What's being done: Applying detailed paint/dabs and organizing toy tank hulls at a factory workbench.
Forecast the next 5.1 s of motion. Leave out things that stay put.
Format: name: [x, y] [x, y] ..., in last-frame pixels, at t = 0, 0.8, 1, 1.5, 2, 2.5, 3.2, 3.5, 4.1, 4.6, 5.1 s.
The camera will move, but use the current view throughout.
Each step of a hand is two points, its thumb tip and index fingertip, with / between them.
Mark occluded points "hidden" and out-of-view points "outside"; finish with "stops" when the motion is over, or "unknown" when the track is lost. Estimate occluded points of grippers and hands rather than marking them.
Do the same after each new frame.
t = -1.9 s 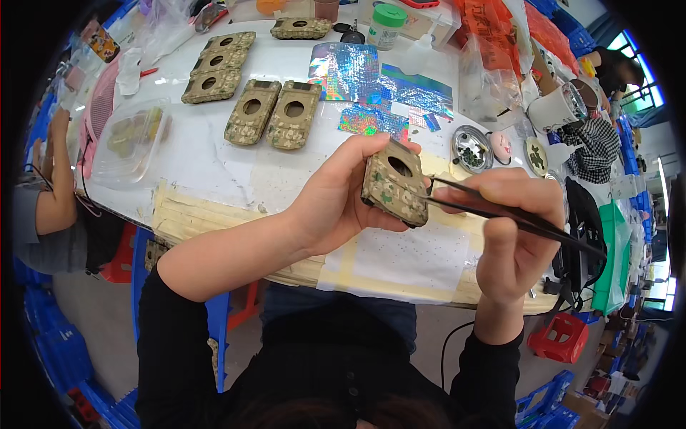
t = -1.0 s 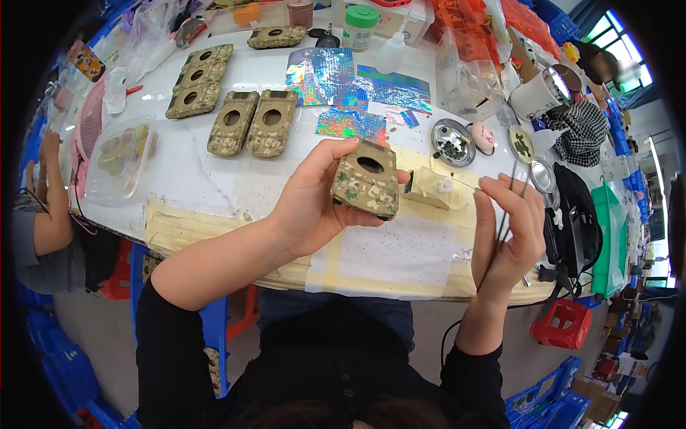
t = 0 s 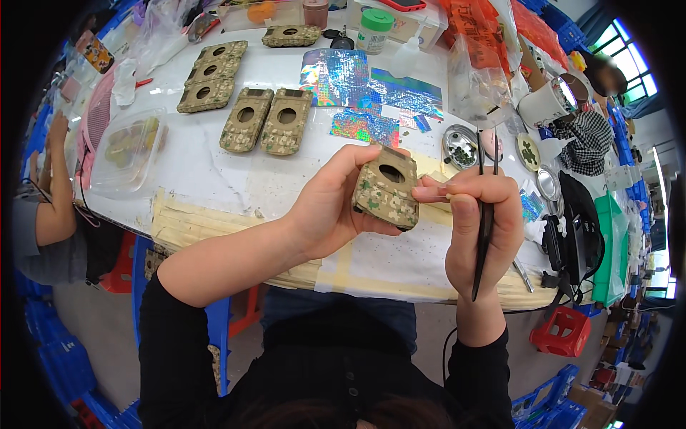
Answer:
camouflage toy tank hull: [387, 188] [380, 180] [373, 170] [370, 174] [368, 174] [372, 176] [372, 177] [372, 177] [375, 179] [384, 186] [385, 185]
black tweezers: [486, 217] [503, 220] [484, 213] [510, 258] [480, 243] [476, 242] [476, 241] [476, 242] [500, 243] [503, 205] [496, 205]
thin glue applicator needle with tan handle: [443, 196] [477, 189] [463, 185] [462, 195] stops
left hand: [371, 144]/[411, 158] [361, 136]/[407, 144] [353, 129]/[401, 136] [351, 130]/[400, 139] stops
right hand: [450, 193]/[456, 192] [486, 188]/[492, 190] [468, 188]/[477, 185] [506, 262]/[516, 214] [457, 234]/[455, 235] [454, 232]/[453, 234] [453, 232]/[452, 235] [453, 232]/[452, 235] [481, 232]/[478, 232] [469, 199]/[463, 193] [454, 198]/[451, 190]

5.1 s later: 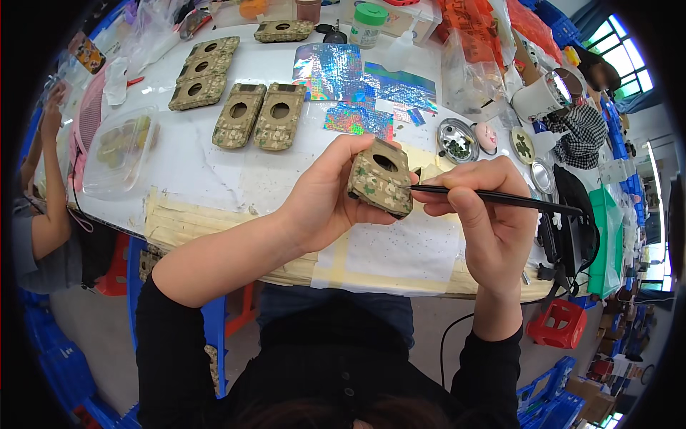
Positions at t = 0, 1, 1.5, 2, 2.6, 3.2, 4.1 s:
black tweezers: [494, 197] [491, 199] [489, 198] [495, 200] [488, 220] [520, 242] [478, 208]
thin glue applicator needle with tan handle: [458, 188] [458, 188] [458, 188] [458, 188] [458, 188] [488, 208] [436, 187]
right hand: [452, 191]/[448, 183] [445, 195]/[444, 183] [444, 196]/[444, 184] [463, 195]/[461, 178] [472, 195]/[479, 186] [482, 203]/[496, 193] [437, 184]/[440, 179]

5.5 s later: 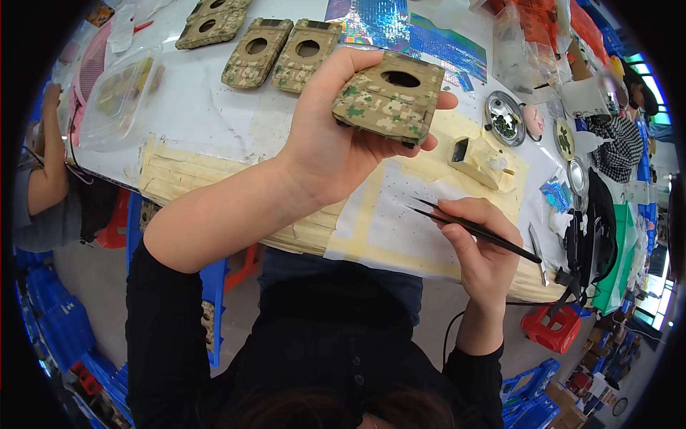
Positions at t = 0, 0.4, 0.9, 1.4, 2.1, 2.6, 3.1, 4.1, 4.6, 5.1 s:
black tweezers: [477, 230] [472, 216] [473, 225] [471, 224] [471, 224] [473, 231] [472, 228] [444, 274] [473, 245] [471, 227]
left hand: [365, 47]/[435, 76] [367, 49]/[435, 78] [367, 48]/[436, 79] [367, 51]/[438, 80] [366, 50]/[436, 80] [365, 49]/[437, 78] [372, 52]/[437, 82] [368, 51]/[440, 80] [361, 48]/[438, 79] [351, 39]/[442, 70]
right hand: [440, 227]/[447, 208] [440, 211]/[442, 207] [442, 219]/[443, 216] [440, 219]/[442, 216] [440, 219]/[442, 216] [436, 225]/[438, 220] [437, 222]/[438, 218] [420, 243]/[436, 240] [434, 233]/[442, 228] [438, 220]/[441, 219]

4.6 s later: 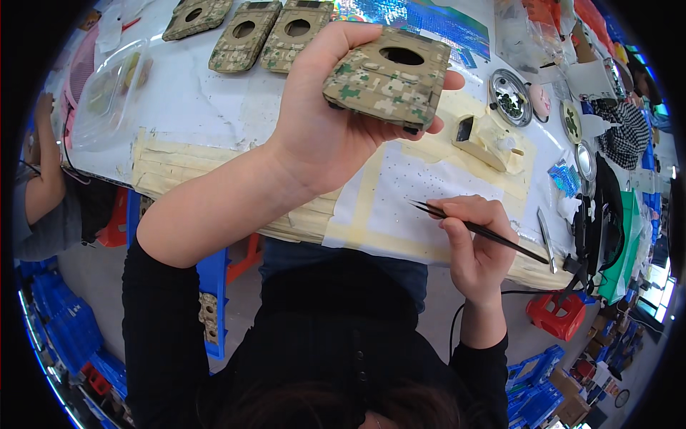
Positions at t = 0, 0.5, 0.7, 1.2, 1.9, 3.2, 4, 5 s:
camouflage toy tank hull: [388, 77] [390, 81] [390, 80] [390, 80] [392, 81] [419, 123] stops
black tweezers: [481, 231] [478, 212] [478, 210] [479, 210] [484, 211] [568, 131] [567, 128] [565, 135]
left hand: [353, 21]/[439, 52] [340, 10]/[443, 40] [350, 22]/[440, 52] [344, 9]/[443, 39] [349, 12]/[444, 44] [413, 64]/[456, 104] stops
right hand: [440, 218]/[448, 212] [443, 204]/[446, 203] [443, 203]/[445, 203] [445, 202]/[447, 202] [456, 202]/[455, 202] [536, 122]/[519, 120] [529, 117]/[512, 118] [533, 124]/[515, 120]

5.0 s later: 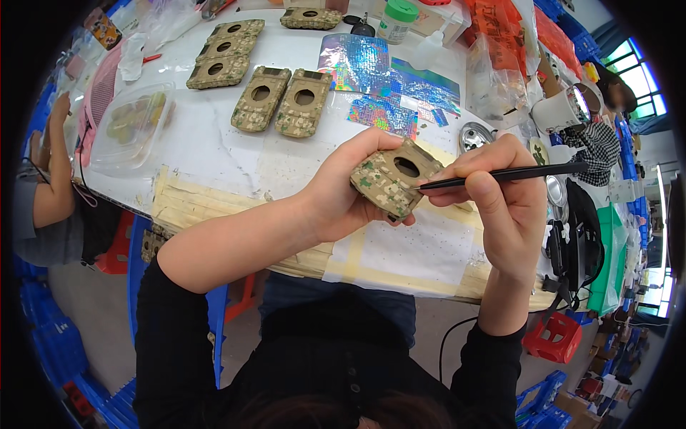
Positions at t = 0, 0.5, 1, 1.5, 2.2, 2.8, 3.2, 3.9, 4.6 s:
black tweezers: [502, 175] [501, 178] [503, 181] [505, 185] [505, 197] stops
right hand: [475, 172]/[465, 170] [469, 178]/[463, 172] [469, 180]/[463, 174] [470, 185]/[465, 179] [456, 199]/[457, 185] [455, 201]/[457, 186] unknown

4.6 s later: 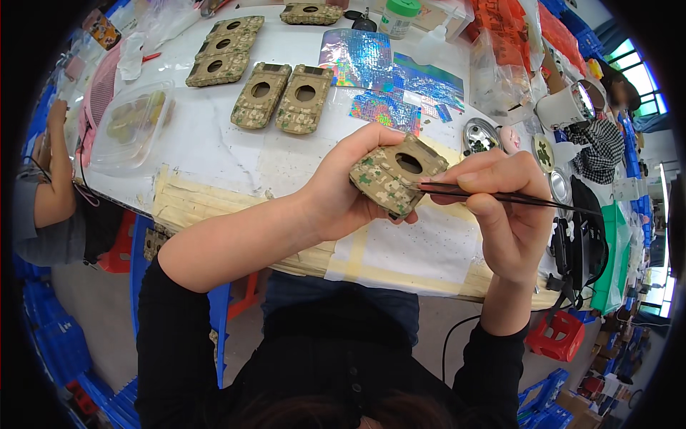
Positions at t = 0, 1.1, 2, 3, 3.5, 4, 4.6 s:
black tweezers: [508, 196] [501, 238] [507, 220] [506, 226] [499, 233] stops
right hand: [459, 199]/[461, 183] [436, 243]/[459, 207] [444, 224]/[462, 195] [451, 220]/[473, 198] [433, 224]/[461, 204] [429, 225]/[460, 206] [441, 228]/[460, 204]

